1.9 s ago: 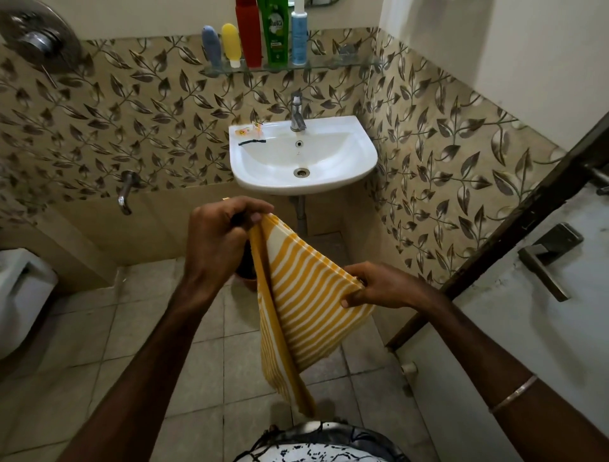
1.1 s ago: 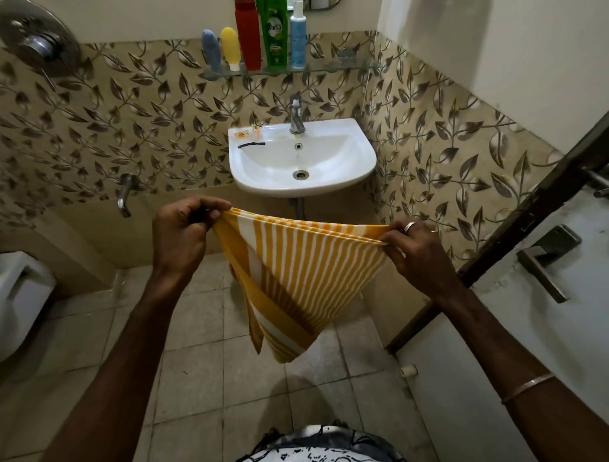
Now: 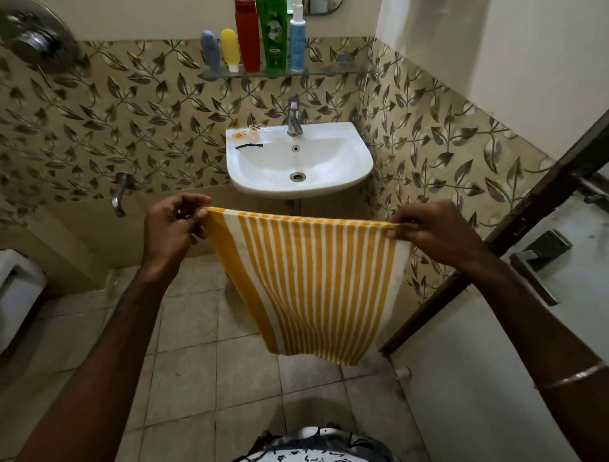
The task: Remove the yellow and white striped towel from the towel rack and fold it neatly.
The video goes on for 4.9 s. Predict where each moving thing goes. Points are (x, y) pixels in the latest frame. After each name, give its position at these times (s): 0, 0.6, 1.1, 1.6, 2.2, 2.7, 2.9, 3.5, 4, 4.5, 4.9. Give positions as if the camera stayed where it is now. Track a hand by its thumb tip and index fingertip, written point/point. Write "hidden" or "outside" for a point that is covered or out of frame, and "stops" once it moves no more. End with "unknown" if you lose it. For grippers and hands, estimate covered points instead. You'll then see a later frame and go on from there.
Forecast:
yellow and white striped towel: (309, 281) (299, 296) (303, 293) (316, 279) (323, 296) (310, 281) (303, 277) (308, 276) (325, 258) (302, 272) (315, 268)
left hand: (204, 209)/(209, 197) (226, 207)/(232, 196) (242, 233)/(242, 219) (313, 242)/(307, 227) (333, 245)/(323, 219) (293, 222)/(293, 201) (267, 214)/(266, 193) (270, 214)/(253, 181) (296, 203)/(297, 188) (240, 197)/(272, 219) (291, 231)/(295, 200)
right hand: (388, 235)/(386, 231) (385, 295)/(327, 267) (354, 281)/(321, 235) (329, 239)/(329, 225) (334, 227)/(329, 226) (354, 216)/(362, 197) (349, 224)/(340, 196) (341, 213)/(333, 209) (402, 150)/(347, 170) (348, 206)/(330, 202) (388, 169)/(363, 206)

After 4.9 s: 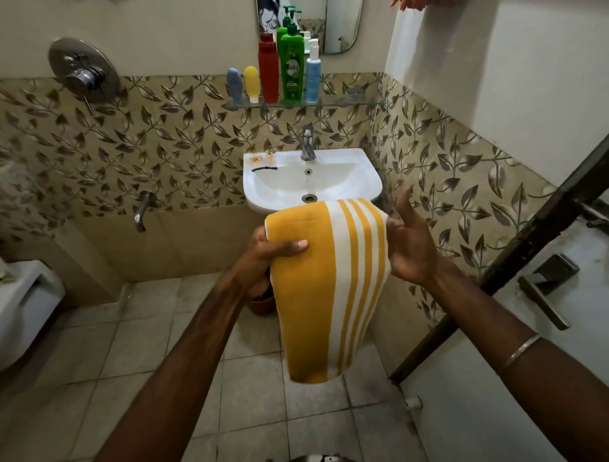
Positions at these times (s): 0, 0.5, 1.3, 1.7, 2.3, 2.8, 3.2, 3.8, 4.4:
yellow and white striped towel: (325, 281) (320, 305) (304, 286) (299, 290) (319, 268) (323, 238) (314, 177) (275, 155) (298, 146)
left hand: (303, 246)/(309, 218) (269, 242)/(305, 250) (287, 247)/(284, 234) (282, 241)/(250, 237) (312, 251)/(274, 194) (338, 161)/(319, 167) (321, 95)/(304, 98) (282, 79)/(263, 74) (311, 82)/(316, 69)
right hand: (395, 191)/(371, 225) (358, 229)/(340, 229) (347, 234)/(339, 231) (333, 256)/(332, 229) (333, 212)/(331, 203) (340, 209)/(355, 179) (326, 268)/(324, 255) (330, 249)/(328, 249) (322, 120)/(354, 94)

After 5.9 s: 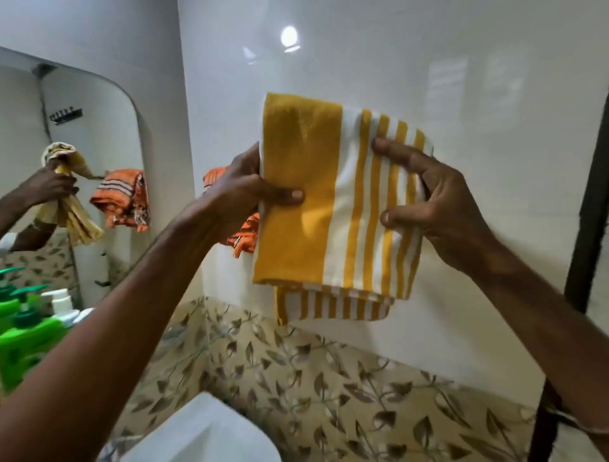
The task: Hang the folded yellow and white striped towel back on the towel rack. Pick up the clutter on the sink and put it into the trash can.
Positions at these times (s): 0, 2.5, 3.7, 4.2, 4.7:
yellow and white striped towel: (338, 205) (355, 223) (350, 220) (299, 248) hidden
left hand: (300, 194)/(295, 150) (317, 193)/(320, 196) (308, 203)/(295, 204) (164, 419)/(159, 453) outside
right hand: (380, 223)/(377, 148) (329, 181)/(331, 171) (370, 200)/(383, 183) (285, 392)/(299, 377) outside

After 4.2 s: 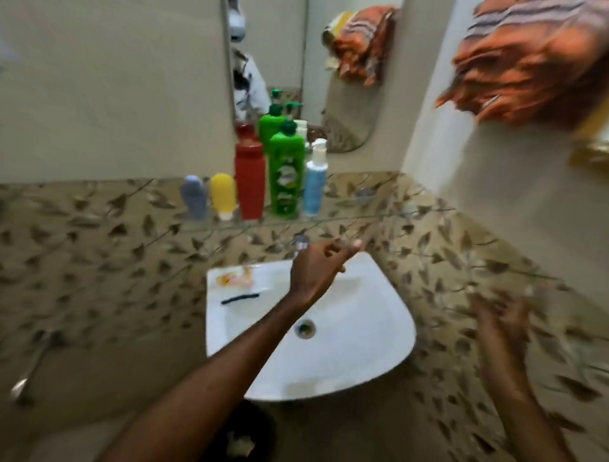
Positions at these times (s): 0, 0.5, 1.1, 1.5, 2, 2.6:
orange wrapper with black strip: (235, 282) (235, 282) (232, 279) (221, 306) (180, 396) (216, 418)
left hand: (359, 243)/(346, 264) (210, 311)/(203, 314) (211, 310)/(205, 304) (214, 311)/(211, 302) (217, 325)/(220, 322) (218, 323)/(217, 327)
right hand: (466, 288)/(487, 286) (247, 328)/(246, 319) (239, 311)/(236, 298) (216, 335)/(222, 306) (201, 420)/(191, 408) (229, 424)/(229, 416)

